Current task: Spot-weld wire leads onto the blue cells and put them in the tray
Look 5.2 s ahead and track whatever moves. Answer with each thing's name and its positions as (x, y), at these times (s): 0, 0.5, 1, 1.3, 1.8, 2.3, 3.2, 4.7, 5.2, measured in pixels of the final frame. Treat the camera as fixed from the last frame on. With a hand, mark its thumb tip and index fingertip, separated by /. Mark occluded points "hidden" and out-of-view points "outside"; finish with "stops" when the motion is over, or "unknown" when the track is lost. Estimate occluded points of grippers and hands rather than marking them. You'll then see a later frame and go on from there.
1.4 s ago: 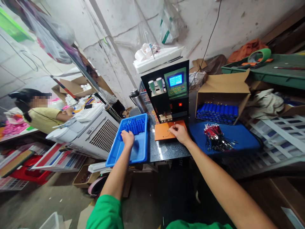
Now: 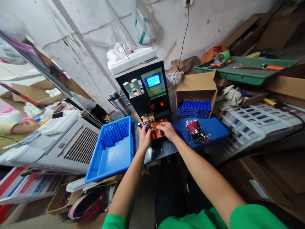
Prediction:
thin wire lead: (155, 128) (156, 126) (153, 124) (153, 123) (153, 123) (153, 124) (155, 131) (158, 128) (157, 124)
left hand: (150, 128)/(151, 125) (156, 127)/(155, 125) (155, 127)/(155, 124) (155, 127)/(155, 123) (155, 127)/(155, 123) (155, 127)/(155, 123) (152, 135)/(152, 133) (156, 131)/(154, 125) (153, 126)/(153, 124)
right hand: (156, 126)/(158, 129) (156, 124)/(158, 127) (154, 122)/(155, 124) (154, 122)/(154, 124) (152, 121)/(154, 124) (153, 123)/(154, 124) (156, 125)/(159, 128) (158, 123)/(160, 126) (158, 122)/(161, 125)

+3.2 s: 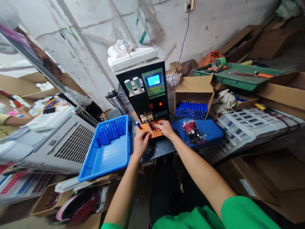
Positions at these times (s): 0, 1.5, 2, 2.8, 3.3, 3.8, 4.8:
thin wire lead: (153, 130) (156, 128) (155, 124) (152, 123) stops
left hand: (149, 134)/(149, 133) (153, 131)/(152, 125) (151, 126)/(151, 123) stops
right hand: (154, 124)/(157, 128) (156, 122)/(158, 125) (156, 121)/(159, 125) (152, 121)/(153, 124) stops

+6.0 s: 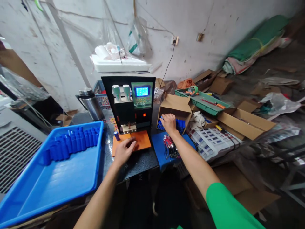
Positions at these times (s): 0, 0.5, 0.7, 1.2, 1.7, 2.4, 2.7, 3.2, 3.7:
thin wire lead: hidden hidden hidden hidden hidden (172, 124) (152, 138) (136, 147) (140, 142)
left hand: (136, 142)/(136, 138) (135, 142)/(136, 139) (136, 141)/(136, 139) (136, 141)/(136, 138) (137, 140)/(136, 138) (137, 140)/(136, 138) (147, 146)/(147, 144) (135, 149)/(135, 153) (122, 139)/(119, 135)
right hand: (161, 118)/(161, 117) (159, 121)/(160, 120) (159, 121)/(160, 119) (172, 125)/(170, 123) (165, 134)/(164, 134) (172, 118)/(172, 119) (153, 131)/(153, 131) (135, 148)/(137, 149) (139, 139)/(141, 142)

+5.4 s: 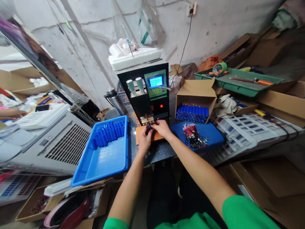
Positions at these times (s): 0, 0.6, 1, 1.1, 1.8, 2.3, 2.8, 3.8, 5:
thin wire lead: (152, 125) (152, 126) (152, 129) (154, 128) (153, 133) (153, 131) (155, 128) (155, 127) (152, 125)
left hand: (153, 130)/(153, 125) (153, 129)/(153, 125) (152, 129)/(152, 125) (150, 130)/(149, 126) (152, 134)/(153, 136) (151, 133)/(152, 133) (155, 136)/(154, 127) (155, 127)/(154, 126) (153, 129)/(153, 126)
right hand: (150, 124)/(150, 126) (152, 126)/(153, 128) (154, 127)/(157, 131) (155, 127)/(158, 131) (154, 130)/(156, 132) (154, 130)/(156, 132) (157, 126)/(160, 130) (157, 125)/(159, 130) (150, 124)/(153, 126)

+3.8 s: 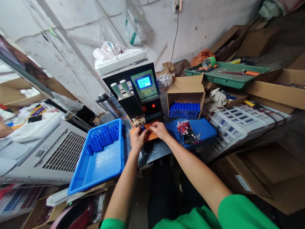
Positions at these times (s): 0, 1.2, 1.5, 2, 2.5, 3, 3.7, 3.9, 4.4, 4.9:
blue cylindrical cell: (142, 128) (143, 130) (142, 130) (143, 130) (143, 130) (150, 126) (169, 107) (169, 107) hidden hidden
left hand: (148, 129)/(147, 128) (147, 131)/(147, 127) (147, 131)/(147, 128) (147, 131)/(148, 128) (147, 131)/(148, 129) (148, 131)/(147, 127) (146, 131)/(147, 130) (147, 131)/(147, 129) (147, 130)/(146, 128) (146, 140)/(146, 136)
right hand: (150, 126)/(152, 131) (142, 125)/(145, 128) (142, 125)/(145, 128) (142, 125)/(145, 128) (148, 127)/(147, 123) (149, 127)/(149, 125) (166, 108)/(167, 104) (167, 106)/(168, 103) (167, 142)/(160, 136) (197, 197)/(191, 194)

